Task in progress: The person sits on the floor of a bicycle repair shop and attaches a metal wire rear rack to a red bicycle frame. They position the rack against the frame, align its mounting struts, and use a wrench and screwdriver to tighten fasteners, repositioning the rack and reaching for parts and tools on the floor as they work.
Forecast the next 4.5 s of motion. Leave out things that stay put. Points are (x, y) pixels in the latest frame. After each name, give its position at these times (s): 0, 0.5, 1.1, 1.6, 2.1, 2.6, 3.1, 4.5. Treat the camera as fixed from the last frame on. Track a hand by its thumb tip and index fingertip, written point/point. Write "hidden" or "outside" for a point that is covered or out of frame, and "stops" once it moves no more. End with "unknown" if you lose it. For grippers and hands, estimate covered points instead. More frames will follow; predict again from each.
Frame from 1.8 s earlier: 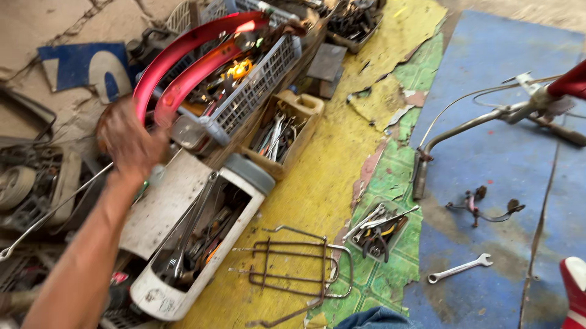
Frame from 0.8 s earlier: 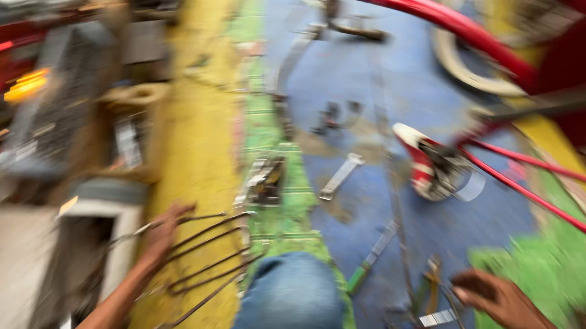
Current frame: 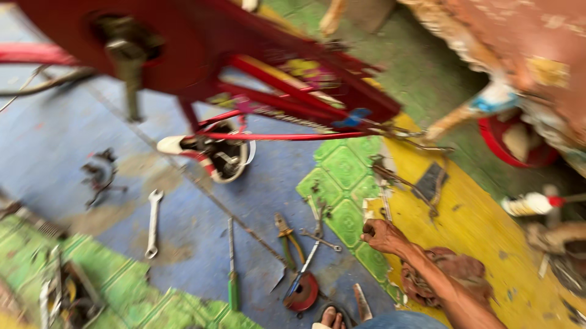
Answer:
metal wire bicycle rear rack: (100, 322) (170, 213) (322, 220) (329, 226) (329, 242) (325, 241) (346, 244) (339, 234)
small piece of brown sandpaper: hidden hidden hidden hidden hidden (356, 194) (393, 194) hidden
left hand: (253, 291)/(252, 307) (255, 258)/(250, 269) (393, 234)/(389, 232) (404, 195)/(383, 210) (374, 197)/(361, 202) (308, 249)/(313, 237) (330, 227)/(334, 253) (346, 257)/(338, 261)
right hand: (360, 236)/(365, 232) (402, 241)/(409, 230) (463, 290)/(467, 259) (371, 300)/(374, 287) (393, 257)/(396, 257) (353, 201)/(360, 195) (382, 198)/(382, 202) (387, 266)/(388, 254)

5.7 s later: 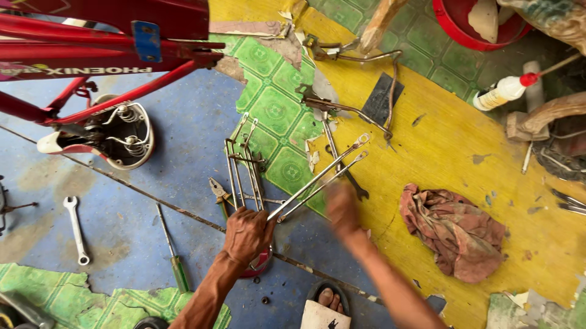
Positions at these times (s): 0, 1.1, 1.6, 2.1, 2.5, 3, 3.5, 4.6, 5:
metal wire bicycle rear rack: (252, 187) (249, 193) (248, 188) (264, 212) (255, 204) (249, 178) (249, 167) (251, 182) (257, 188)
small piece of brown sandpaper: hidden hidden (319, 185) (354, 175) hidden hidden hidden hidden hidden
left hand: (275, 217)/(263, 227) (266, 215)/(254, 224) (270, 206)/(253, 220) (264, 164)/(251, 185) (253, 153)/(230, 180) (236, 119)/(237, 137) (225, 129)/(219, 123) (230, 139)/(234, 136) (235, 148)/(238, 146)
right hand: (323, 195)/(315, 186) (328, 200)/(312, 187) (327, 202)/(309, 186) (352, 198)/(342, 179) (347, 180)/(341, 175) (326, 191)/(313, 180) (306, 191)/(296, 174) (346, 199)/(334, 181) (331, 214)/(319, 194)

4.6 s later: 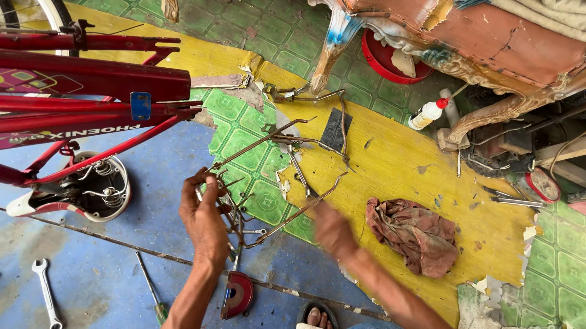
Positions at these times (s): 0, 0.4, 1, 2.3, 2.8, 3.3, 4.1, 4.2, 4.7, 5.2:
metal wire bicycle rear rack: (234, 212) (240, 217) (233, 208) (230, 195) (247, 231) (253, 241) (249, 238) (248, 238) (241, 227) (236, 222)
left hand: (212, 177)/(215, 174) (218, 184)/(220, 182) (207, 156)/(212, 159) (205, 136)/(210, 143) (236, 200)/(233, 191) (247, 229)/(245, 217) (240, 218)/(237, 207) (238, 213)/(235, 202) (229, 198)/(230, 192) (221, 194)/(223, 189)
right hand: (319, 218)/(306, 204) (308, 234)/(295, 217) (322, 198)/(314, 181) (321, 190)/(314, 175) (329, 229)/(315, 213) (320, 248)/(304, 236) (318, 250)/(304, 230) (317, 249)/(302, 232) (317, 235)/(306, 217) (327, 230)/(314, 211)

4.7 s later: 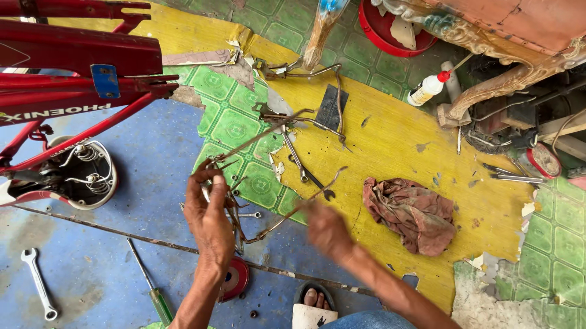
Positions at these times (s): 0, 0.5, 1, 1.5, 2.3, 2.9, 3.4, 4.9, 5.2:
metal wire bicycle rear rack: (233, 208) (228, 203) (235, 214) (231, 207) (249, 238) (260, 247) (262, 254) (285, 229) (292, 207)
small piece of brown sandpaper: hidden hidden hidden hidden hidden hidden hidden (353, 134) (299, 115)
left hand: (219, 178)/(219, 173) (209, 175)/(212, 169) (227, 187)/(227, 181) (223, 171)/(220, 161) (197, 197)/(220, 198) (208, 208)/(232, 212) (215, 205)/(228, 217) (257, 218)/(250, 226) (289, 230)/(287, 237)
right hand: (313, 215)/(302, 197) (323, 210)/(310, 191) (330, 210)/(316, 192) (338, 206)/(328, 190) (311, 168)/(313, 149) (288, 191)/(283, 170) (294, 203)/(288, 185) (349, 131)/(343, 126) (297, 114)/(297, 116)

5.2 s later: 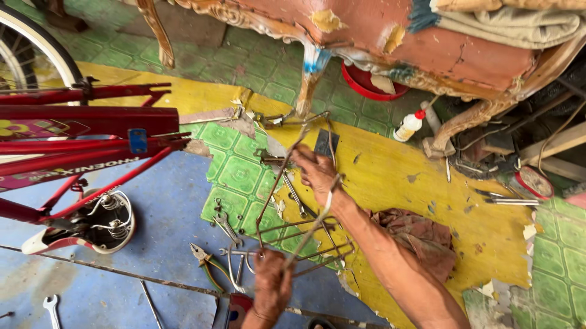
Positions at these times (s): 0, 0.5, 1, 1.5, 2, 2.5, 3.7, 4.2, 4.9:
metal wire bicycle rear rack: (295, 239) (278, 238) (277, 271) (274, 271) (271, 265) (268, 258) (269, 236) (264, 227) (273, 225)
small piece of brown sandpaper: (295, 157) (245, 195) hidden hidden hidden hidden (318, 179) (311, 179) (315, 168)
left hand: (293, 261)/(291, 269) (327, 257)/(318, 263) (269, 205)/(252, 200) (252, 205)/(248, 237) (237, 230)/(234, 255) (209, 236)/(219, 263) (244, 222)/(246, 251) (234, 225)/(239, 255) (240, 211)/(247, 228)
right hand: (293, 156)/(294, 158) (242, 206)/(239, 213) (253, 228)/(247, 234) (280, 225)/(267, 211) (276, 223)/(258, 208) (289, 199)/(282, 187) (322, 183)/(310, 177) (314, 181)/(300, 180) (315, 173)/(306, 167)

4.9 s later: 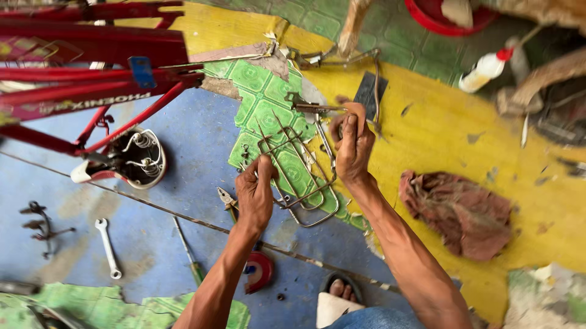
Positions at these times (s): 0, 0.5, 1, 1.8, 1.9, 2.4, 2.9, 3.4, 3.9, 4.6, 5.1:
left hand: (263, 157)/(271, 176) (260, 145)/(260, 180) (250, 144)/(256, 181) (263, 140)/(261, 174) (269, 140)/(264, 175) (283, 133)/(281, 173) (278, 133)/(279, 173) (269, 133)/(271, 170) (268, 134)/(270, 171) (269, 135)/(271, 173) (278, 141)/(276, 180)
right hand: (353, 119)/(342, 112) (284, 204)/(286, 204) (264, 213)/(265, 189) (283, 196)/(284, 193) (280, 202)/(277, 198) (278, 209)/(276, 196) (271, 214)/(267, 194) (273, 220)/(269, 193) (275, 223)/(269, 196) (277, 207)/(270, 200) (259, 221)/(268, 211)

